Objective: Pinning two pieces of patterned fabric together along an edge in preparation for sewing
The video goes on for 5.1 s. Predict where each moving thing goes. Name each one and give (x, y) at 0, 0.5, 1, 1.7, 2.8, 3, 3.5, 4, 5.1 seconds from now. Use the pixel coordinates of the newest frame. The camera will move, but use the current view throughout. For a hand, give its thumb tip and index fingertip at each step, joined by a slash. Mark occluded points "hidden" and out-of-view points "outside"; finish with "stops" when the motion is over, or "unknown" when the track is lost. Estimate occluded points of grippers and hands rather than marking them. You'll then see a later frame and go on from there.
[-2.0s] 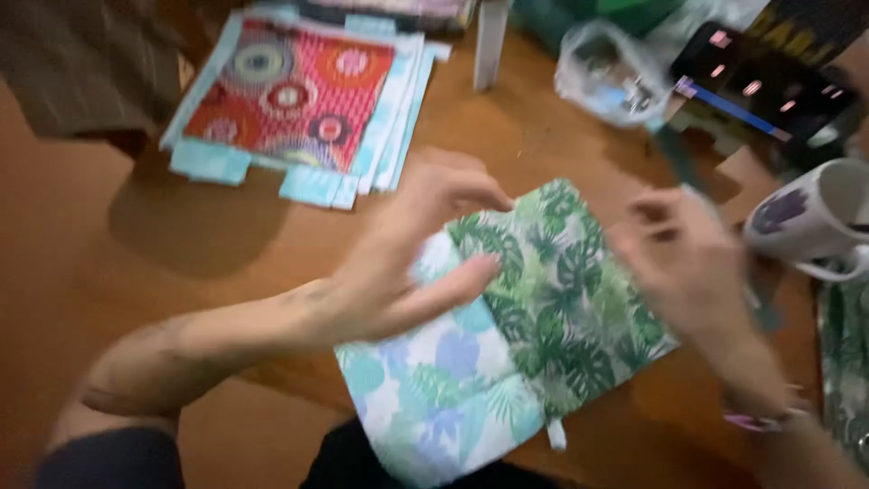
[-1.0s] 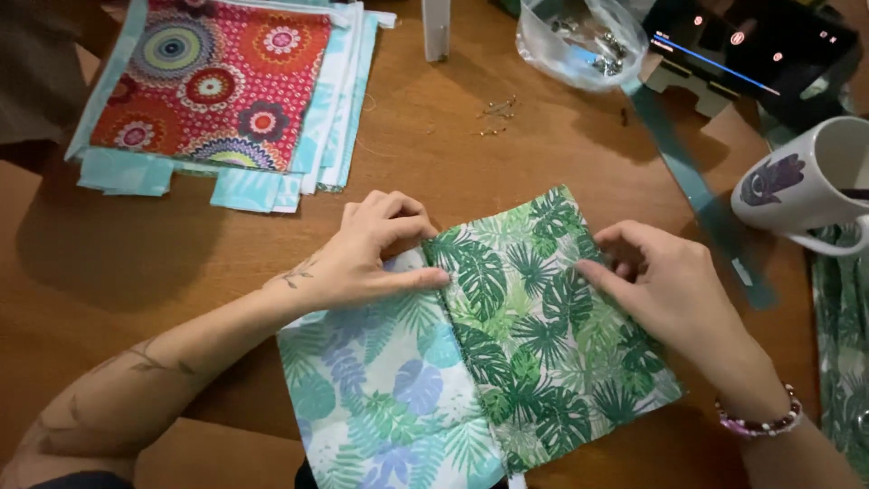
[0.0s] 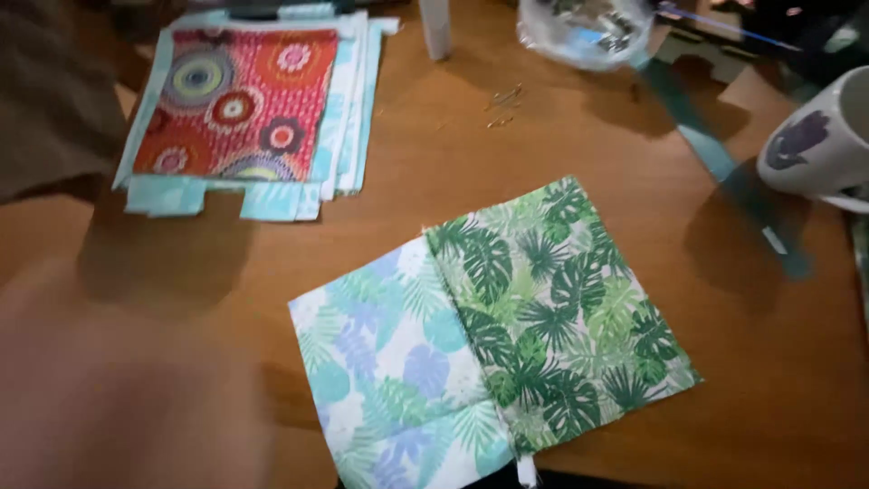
green and pale blue leaf-print fabric panel: (472, 342) (472, 342) (472, 342) (497, 304) (498, 321) (489, 323) (471, 340) (513, 316) (437, 317)

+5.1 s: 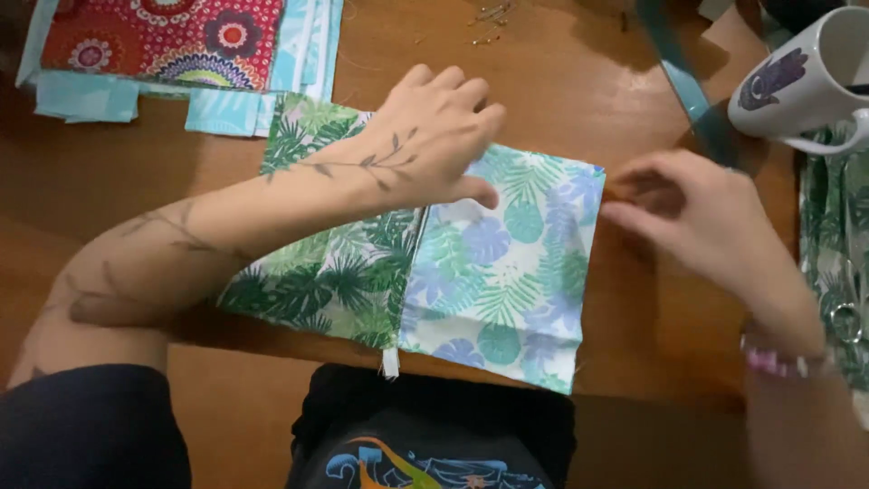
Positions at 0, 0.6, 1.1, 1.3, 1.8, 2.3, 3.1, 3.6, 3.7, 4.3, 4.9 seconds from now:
green and pale blue leaf-print fabric panel: (414, 242) (414, 225) (413, 221) (418, 222) (411, 228) (412, 229) (380, 230) stops
left hand: (499, 216)/(484, 138) (513, 209)/(511, 146) (516, 171)/(498, 152) (518, 171)/(502, 149) (518, 162)/(499, 148) (518, 164)/(501, 141) (512, 262)/(542, 185) (507, 248)/(532, 162) stops
right hand: (604, 216)/(612, 188) (568, 197)/(588, 183) (506, 286)/(515, 249) (433, 394)/(453, 300) (452, 401)/(453, 303) (464, 401)/(430, 315) (465, 380)/(410, 317) (467, 393)/(421, 323) (473, 367)/(436, 307) (497, 38)/(503, 24) (489, 44)/(497, 27)

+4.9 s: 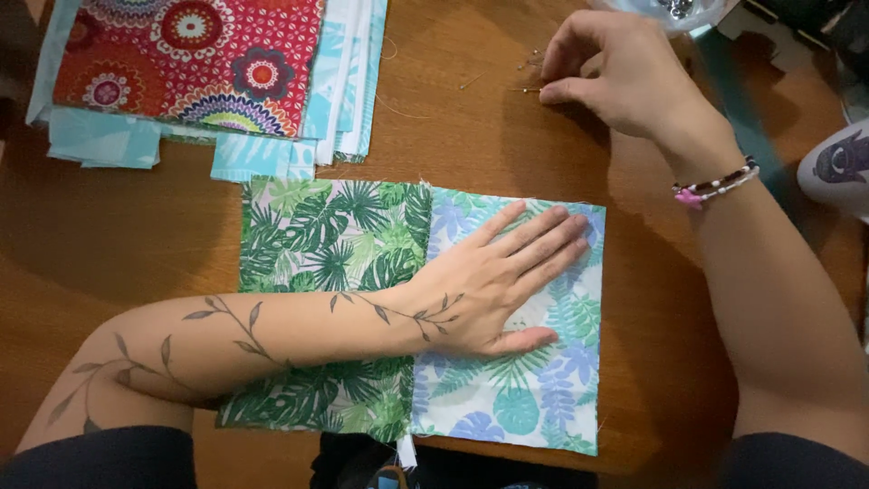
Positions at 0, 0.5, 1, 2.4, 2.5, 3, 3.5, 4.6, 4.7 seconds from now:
sewing pin: hidden hidden (605, 209) (592, 212) (589, 210) (582, 216) (578, 221) (597, 215) (597, 215)
right hand: (541, 95)/(552, 79) (613, 117)/(605, 113) (615, 213)/(610, 208) (605, 213)/(605, 213) (603, 213)/(601, 214) (597, 211)/(594, 213) (579, 220)/(615, 203) (611, 197)/(614, 201) (611, 199)/(614, 201)

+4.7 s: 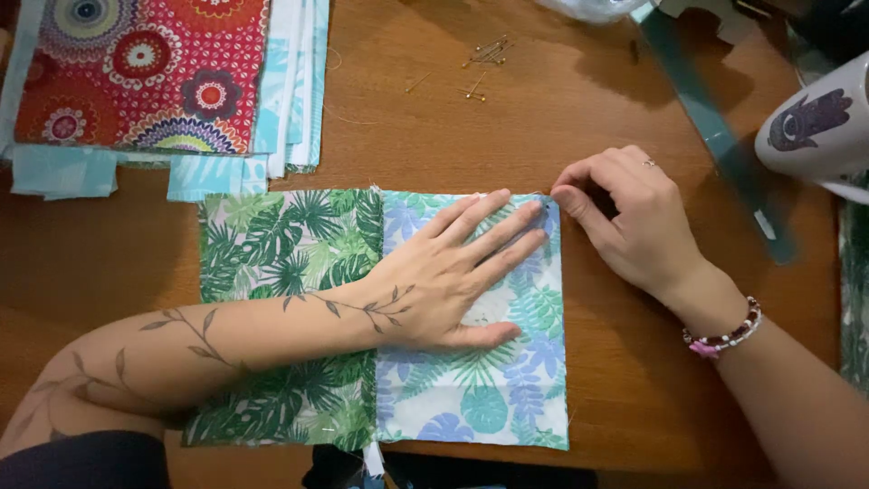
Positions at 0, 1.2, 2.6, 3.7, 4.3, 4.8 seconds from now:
green and pale blue leaf-print fabric panel: (379, 316) (379, 316) (379, 316) (379, 316) (417, 307) (452, 296)
left hand: (519, 334)/(545, 233) (519, 334)/(543, 232) (518, 336)/(542, 234) (522, 335)/(540, 234) (468, 220)/(468, 201) (469, 222)/(466, 191)
right hand: (558, 189)/(563, 191) (561, 188)/(564, 190) (560, 191)/(563, 193) (537, 221)/(535, 180) (594, 223)/(609, 214) (658, 222)/(688, 217)

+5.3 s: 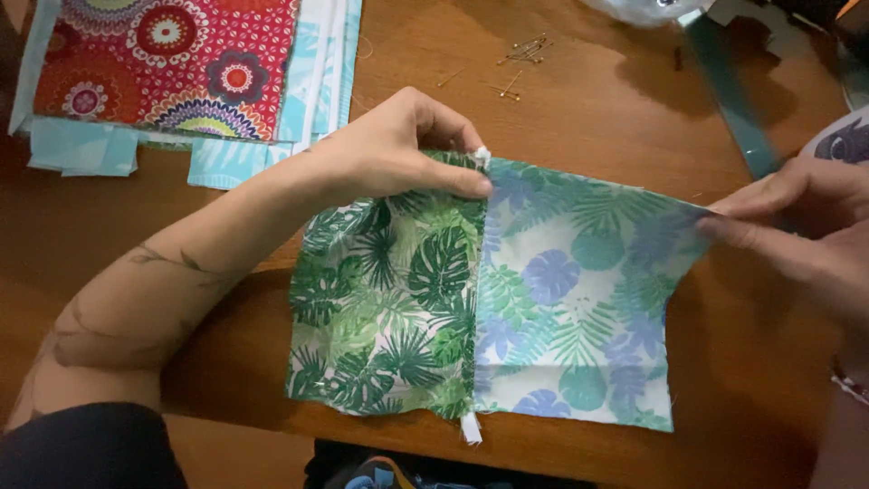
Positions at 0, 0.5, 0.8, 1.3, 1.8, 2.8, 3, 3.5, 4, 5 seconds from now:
green and pale blue leaf-print fabric panel: (479, 285) (471, 274) (469, 272) (464, 283) (452, 288) (430, 302) (428, 299) (433, 298) (452, 270) (462, 269)
sewing pin: (581, 215) (581, 215) (581, 215) (581, 215) (581, 215) (566, 244) (563, 243) (568, 244) (592, 217) hidden
left hand: (489, 195)/(485, 185) (495, 170)/(490, 166) (492, 170)/(486, 165) (480, 184)/(470, 170) (471, 231)/(453, 197) (415, 423)/(438, 403) (413, 428)/(435, 404) (411, 430)/(434, 405) (429, 414)/(437, 399) (501, 169)/(464, 104)
right hand: (700, 223)/(739, 225) (706, 214)/(734, 211) (690, 208)/(721, 212) (577, 257)/(586, 265) (455, 429)/(438, 411) (473, 408)/(495, 412) (473, 407)/(496, 411) (473, 422)/(491, 417) (478, 421)/(471, 406) (636, 185)/(649, 165)

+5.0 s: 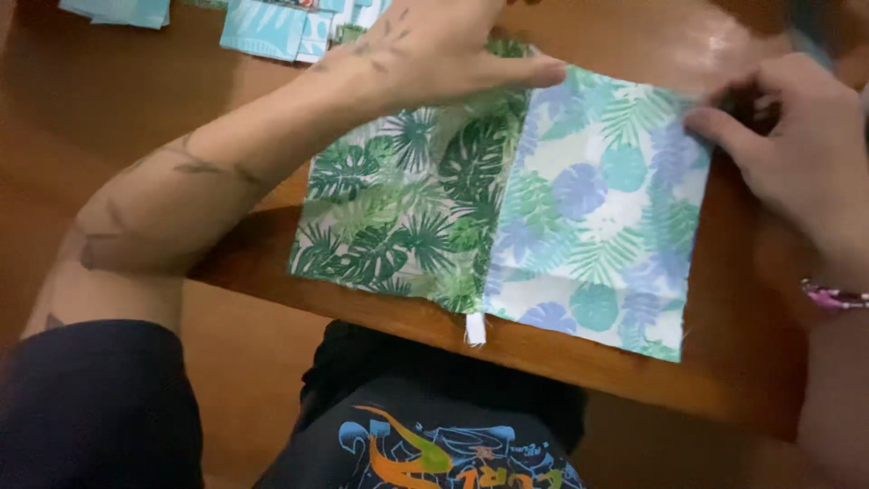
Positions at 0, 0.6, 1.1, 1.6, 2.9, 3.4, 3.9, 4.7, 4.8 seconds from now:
green and pale blue leaf-print fabric panel: (506, 183) (501, 195) (500, 206) (493, 215) (519, 84) (521, 90) (510, 127) (532, 104) (530, 98)
left hand: (564, 78)/(533, 2) (529, 86)/(522, 82) (521, 72)/(522, 71) (516, 73)/(518, 71) (540, 25)/(502, 53) (550, 57)/(532, 41) (543, 63)/(538, 43) (567, 38)/(563, 39) (562, 36)/(556, 37)
right hand: (693, 117)/(712, 95) (726, 134)/(758, 131) (726, 152)/(754, 146) (719, 162)/(739, 159) unknown

